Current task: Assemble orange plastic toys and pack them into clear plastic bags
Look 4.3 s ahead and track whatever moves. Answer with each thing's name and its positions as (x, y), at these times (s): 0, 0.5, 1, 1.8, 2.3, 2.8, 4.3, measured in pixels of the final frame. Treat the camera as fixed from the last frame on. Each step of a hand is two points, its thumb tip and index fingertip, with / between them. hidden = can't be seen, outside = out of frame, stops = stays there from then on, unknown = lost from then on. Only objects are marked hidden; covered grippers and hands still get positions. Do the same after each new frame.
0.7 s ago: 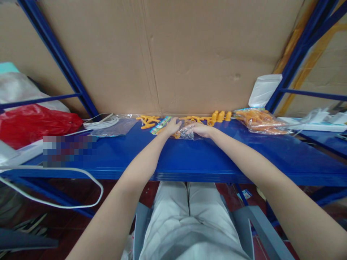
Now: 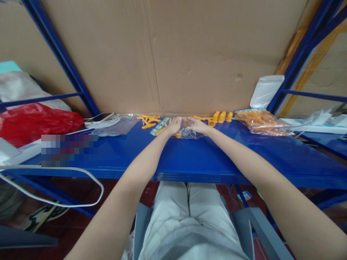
orange T-shaped toy rod with knob end: (211, 122) (211, 122) (211, 122) (212, 121) (214, 112) (208, 104) (190, 128)
right hand: (186, 128)/(183, 117) (193, 124)/(188, 123) (211, 124)/(212, 124) (209, 124)/(207, 121) (215, 115)/(214, 110) (214, 100)/(214, 97) (195, 128)/(200, 122)

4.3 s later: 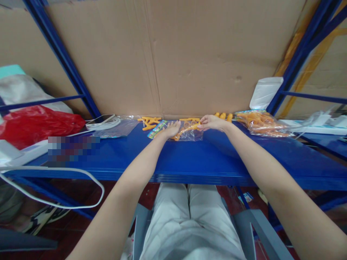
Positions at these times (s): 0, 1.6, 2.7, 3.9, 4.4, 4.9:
orange T-shaped toy rod with knob end: (190, 129) (179, 129) (175, 128) hidden hidden hidden
right hand: (195, 129)/(200, 123) (184, 130)/(185, 129) (184, 131)/(182, 131) (185, 134)/(182, 137) (191, 131)/(187, 133) (205, 125)/(198, 122)

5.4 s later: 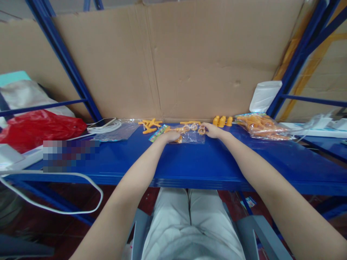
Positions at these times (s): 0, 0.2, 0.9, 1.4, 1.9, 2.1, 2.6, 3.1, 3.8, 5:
orange T-shaped toy rod with socket end: (202, 129) (206, 130) (214, 124) (207, 132) (199, 132) (197, 132) (193, 131) (191, 131) (187, 132) (184, 131)
left hand: (180, 131)/(178, 132) (180, 131)/(178, 133) (180, 130)/(178, 132) (179, 128)/(181, 128) (180, 127)/(182, 131) (180, 127)/(182, 132) (178, 127)/(181, 131) (179, 129)/(181, 132) (180, 128)/(183, 131) (183, 128)/(186, 126)
right hand: (204, 132)/(198, 128) (207, 132)/(201, 130) (209, 128)/(204, 122) (206, 136)/(204, 134) (199, 133)/(199, 133) (198, 132)/(199, 133) (195, 131)/(194, 131) (192, 131)/(193, 131) (192, 135)/(190, 135) (195, 137)/(187, 135)

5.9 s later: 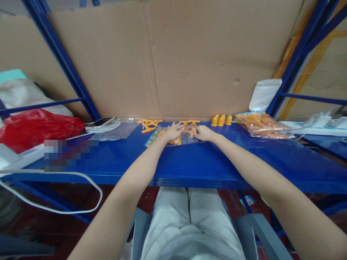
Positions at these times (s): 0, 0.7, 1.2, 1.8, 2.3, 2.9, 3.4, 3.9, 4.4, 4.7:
left hand: (183, 128)/(186, 125) (182, 127)/(185, 125) (181, 126)/(183, 124) (166, 129)/(166, 124) (167, 129)/(170, 124) (174, 125)/(177, 120) (179, 128)/(180, 126) (179, 128)/(179, 131) stops
right hand: (196, 133)/(194, 136) (191, 136)/(188, 133) (189, 135)/(186, 133) (191, 133)/(191, 134) (189, 134)/(191, 137) (187, 136)/(191, 138) (187, 137)/(186, 140) unknown

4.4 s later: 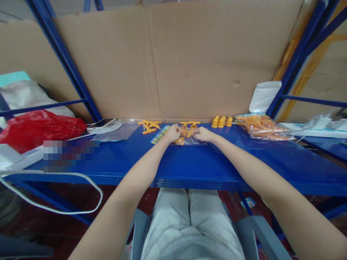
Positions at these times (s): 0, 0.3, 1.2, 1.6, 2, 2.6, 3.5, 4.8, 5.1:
orange T-shaped toy rod with socket end: (194, 126) (194, 126) (195, 125) (196, 125) (204, 115) (214, 124) (209, 136) (194, 136) (191, 136)
right hand: (196, 136)/(191, 139) (197, 138)/(191, 139) (197, 127)/(192, 124) (196, 128)/(192, 128) (199, 118)/(197, 113) (208, 129)/(206, 123) (202, 143)/(203, 138) (193, 137)/(189, 135) (195, 139)/(188, 135)

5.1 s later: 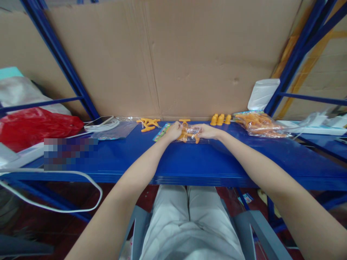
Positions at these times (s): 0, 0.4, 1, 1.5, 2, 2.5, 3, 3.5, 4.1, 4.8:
orange T-shaped toy rod with socket end: (190, 134) (186, 134) (184, 135) (182, 135) (180, 135) hidden hidden hidden hidden hidden
orange T-shaped toy rod with socket end: (185, 121) (185, 121) (185, 121) (185, 121) (185, 121) (185, 121) (185, 121) (184, 123) (192, 124) (198, 116)
right hand: (194, 137)/(187, 133) (195, 136)/(192, 134) (192, 137)/(191, 138) (193, 137)/(189, 138) (193, 137)/(188, 138) (203, 121)/(197, 124) (193, 121)/(187, 119) (185, 127)/(180, 126) (191, 126)/(192, 123) (200, 116)/(199, 114)

